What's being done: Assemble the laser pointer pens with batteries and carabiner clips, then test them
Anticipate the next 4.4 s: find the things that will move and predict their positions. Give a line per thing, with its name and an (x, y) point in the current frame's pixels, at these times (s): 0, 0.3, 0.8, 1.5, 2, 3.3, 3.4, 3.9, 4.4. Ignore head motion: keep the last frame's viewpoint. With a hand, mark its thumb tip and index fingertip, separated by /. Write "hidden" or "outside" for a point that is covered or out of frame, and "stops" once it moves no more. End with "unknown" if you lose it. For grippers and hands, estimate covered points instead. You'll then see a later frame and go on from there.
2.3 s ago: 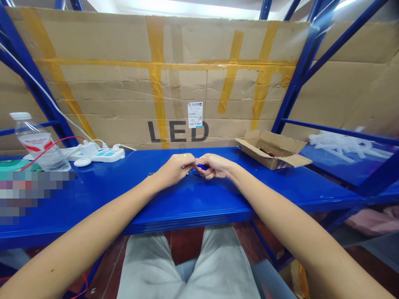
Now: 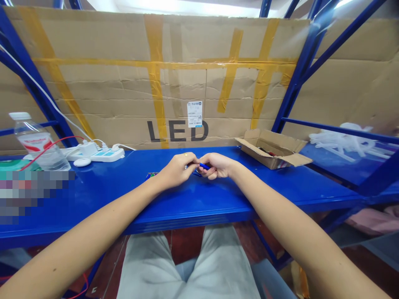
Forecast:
blue laser pointer pen: (203, 166) (203, 166) (197, 164) (170, 151) (172, 149) (189, 159) (189, 158) (184, 155) (184, 156)
left hand: (196, 164)/(199, 167) (197, 164)/(202, 163) (195, 159)/(193, 157) (172, 140)/(175, 138) (184, 150)/(184, 149) (192, 161)/(192, 163) (192, 160)/(191, 163) (190, 156)/(188, 160) (190, 158)/(188, 162)
right hand: (199, 167)/(201, 167) (200, 168)/(202, 167) (194, 163)/(192, 160) (194, 175)/(196, 174) (197, 177)/(197, 178) (190, 162)/(193, 155) (190, 162)/(193, 155) (194, 154)/(197, 155) (194, 154)/(193, 155)

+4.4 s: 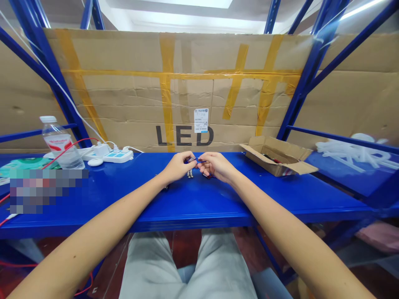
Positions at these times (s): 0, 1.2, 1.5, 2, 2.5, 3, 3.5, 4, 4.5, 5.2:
blue laser pointer pen: (190, 159) (193, 162) (192, 163) (193, 165) (192, 164) (192, 162) (191, 155) (195, 160) (197, 157) (200, 159)
left hand: (196, 162)/(194, 165) (199, 164)/(199, 163) (197, 163)/(197, 163) (196, 166)/(198, 165) (196, 165)/(197, 165) (197, 165)/(195, 160) (193, 159)/(190, 154) (197, 163)/(199, 154) (189, 151)/(192, 153) (178, 140)/(191, 150)

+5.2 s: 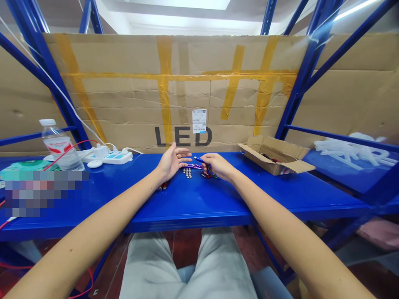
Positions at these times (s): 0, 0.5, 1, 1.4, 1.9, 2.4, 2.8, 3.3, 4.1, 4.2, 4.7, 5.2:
left hand: (176, 141)/(189, 150) (173, 140)/(188, 149) (171, 138)/(186, 148) (169, 137)/(186, 149) (165, 138)/(184, 148) (167, 139)/(185, 149) stops
right hand: (200, 160)/(203, 162) (201, 164)/(198, 165) (202, 162)/(202, 166) (203, 159)/(204, 163) (205, 157)/(201, 160) stops

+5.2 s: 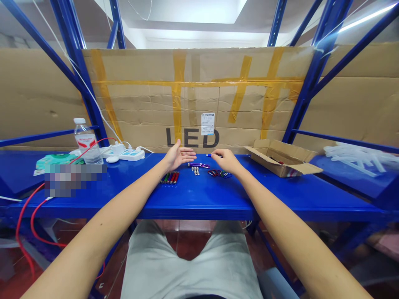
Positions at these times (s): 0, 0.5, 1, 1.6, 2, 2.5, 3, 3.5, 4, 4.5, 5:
blue laser pointer pen: (209, 155) (196, 153) (197, 155) (197, 161) stops
red laser pointer pen: (176, 178) (176, 178) (176, 178) (176, 178) (176, 178) (176, 178) (176, 178) (176, 178) (177, 179) (195, 179) (213, 157)
left hand: (179, 139)/(193, 149) (198, 157)/(199, 151) (194, 156)/(195, 155) (193, 161)/(193, 161) (195, 162)/(195, 163) (194, 163)/(193, 163) (180, 166)/(180, 167) (176, 170)/(177, 172) (181, 171)/(180, 170) (184, 177)/(181, 172) (199, 173)/(197, 173)
right hand: (212, 155)/(209, 158) (198, 154)/(200, 159) (205, 157)/(202, 155) (206, 162)/(203, 161) (207, 165)/(203, 164) (204, 165)/(203, 166) (206, 161)/(203, 160) (185, 177)/(175, 180) (180, 178)/(178, 182) (202, 183)/(200, 182) (214, 162)/(211, 153)

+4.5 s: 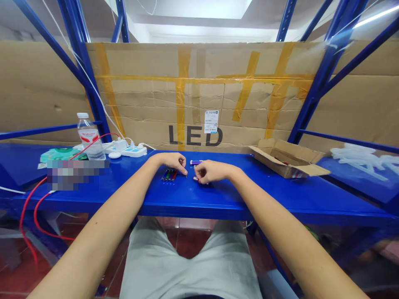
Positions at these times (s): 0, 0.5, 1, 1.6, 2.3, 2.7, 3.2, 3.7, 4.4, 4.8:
red laser pointer pen: (197, 177) (215, 156) (214, 155) (209, 158) (207, 163) (206, 160) (207, 158) (209, 157) (207, 159) (205, 161)
left hand: (186, 175)/(182, 170) (201, 171)/(199, 171) (198, 172)/(197, 173) (192, 172)/(193, 172) (189, 174)/(188, 174) (204, 158)/(205, 159) (204, 158)/(208, 157) (193, 168)/(197, 170) (197, 167)/(198, 168) (203, 159)/(203, 160)
right hand: (204, 181)/(202, 180) (216, 161)/(214, 152) (216, 160)/(213, 154) (209, 164)/(208, 159) (209, 169)/(207, 165) (208, 165)/(204, 162) (206, 163)/(204, 160) (211, 161)/(207, 160) (210, 164)/(206, 162) (207, 166)/(204, 164)

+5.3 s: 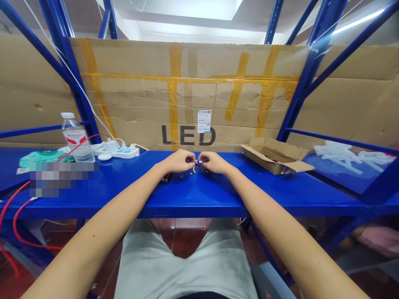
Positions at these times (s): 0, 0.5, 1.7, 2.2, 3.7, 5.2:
small silver pen end cap: (181, 177) (181, 177) (181, 177) (182, 177) (195, 157) (196, 157)
left hand: (193, 164)/(195, 165) (190, 175)/(191, 175) (187, 167)/(189, 169) (177, 176)/(184, 177) (195, 158)/(195, 160) (197, 159)/(196, 160)

